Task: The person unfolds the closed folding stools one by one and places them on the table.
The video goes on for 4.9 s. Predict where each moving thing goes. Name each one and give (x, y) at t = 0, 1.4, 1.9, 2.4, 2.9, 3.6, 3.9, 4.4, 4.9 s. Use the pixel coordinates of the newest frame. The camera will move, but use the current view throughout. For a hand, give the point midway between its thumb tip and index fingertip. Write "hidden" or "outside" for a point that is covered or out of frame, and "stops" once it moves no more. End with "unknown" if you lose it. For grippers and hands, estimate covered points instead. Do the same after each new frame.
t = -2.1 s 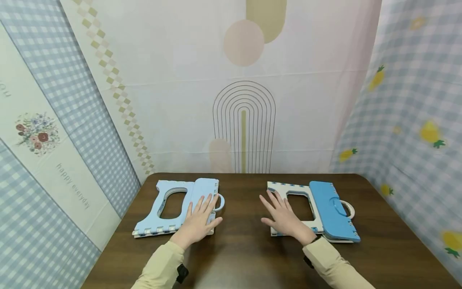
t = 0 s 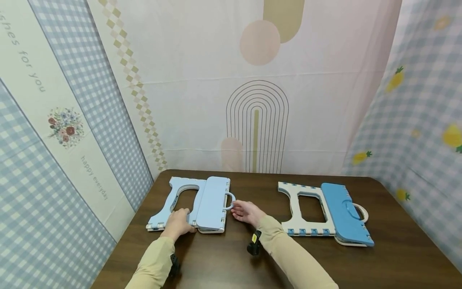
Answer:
light blue folding stool: (196, 205) (206, 195) (210, 192) (211, 191) (213, 191) (215, 195) (219, 194) stops
left hand: (194, 221) (202, 216) (210, 214) (212, 215) (213, 215) (218, 213) (224, 211) stops
right hand: (233, 203) (235, 181) (235, 173) (233, 171) (232, 168) (225, 163) (223, 160) (219, 159) (219, 158)

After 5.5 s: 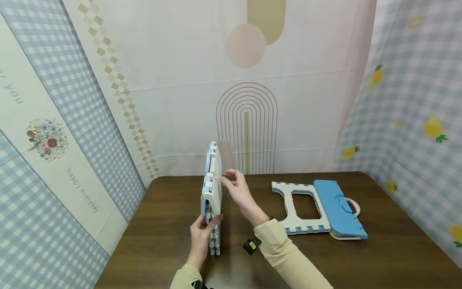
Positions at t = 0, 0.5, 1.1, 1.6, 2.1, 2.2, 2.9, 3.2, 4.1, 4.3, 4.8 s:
left hand: (219, 214) (217, 214) (217, 216) (215, 220) (214, 221) (213, 221) (209, 217) (205, 216) (198, 214) stops
right hand: (224, 176) (215, 215) (214, 222) (215, 222) (218, 222) (219, 222) (223, 217) (224, 215) stops

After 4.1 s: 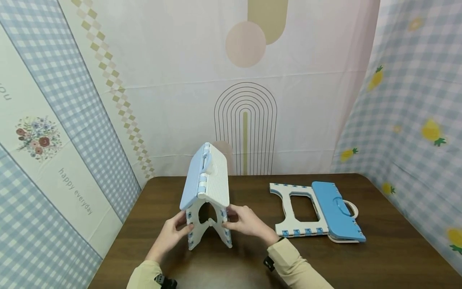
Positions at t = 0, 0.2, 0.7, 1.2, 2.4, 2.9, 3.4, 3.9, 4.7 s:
left hand: (195, 216) (194, 215) (192, 214) (192, 215) (198, 165) (202, 168) stops
right hand: (223, 217) (223, 218) (225, 217) (228, 217) (209, 163) (210, 164) (210, 165) (211, 166) (213, 168)

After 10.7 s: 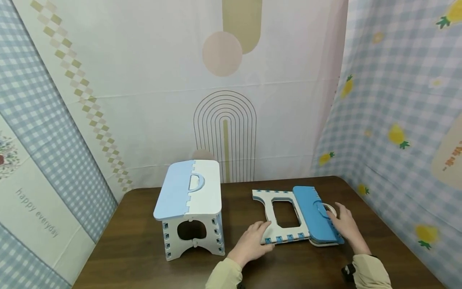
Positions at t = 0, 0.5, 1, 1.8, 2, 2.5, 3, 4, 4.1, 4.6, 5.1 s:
bright blue and white folding stool: (300, 216) (300, 215) (299, 216) (299, 213) (299, 210) (301, 206) (294, 200) (291, 193) stops
left hand: (274, 233) (286, 237) (288, 238) (287, 236) (285, 235) (285, 234) (281, 230) (285, 227) (286, 227) (290, 228) (291, 227)
right hand: (334, 206) (337, 204) (335, 207) (339, 200) (338, 199) (337, 193) (326, 179) (315, 170) (314, 169) (311, 167) (308, 165)

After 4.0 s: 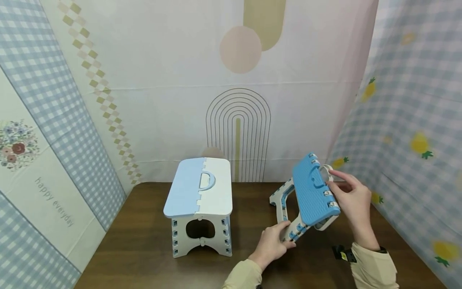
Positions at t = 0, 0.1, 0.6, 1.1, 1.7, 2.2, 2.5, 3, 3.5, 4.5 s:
left hand: (295, 233) (296, 233) (300, 234) (302, 233) (306, 231) stops
right hand: (331, 176) (330, 175) (327, 172) (324, 170) (321, 168) (311, 173) (319, 172) (319, 212) (307, 216) (314, 219)

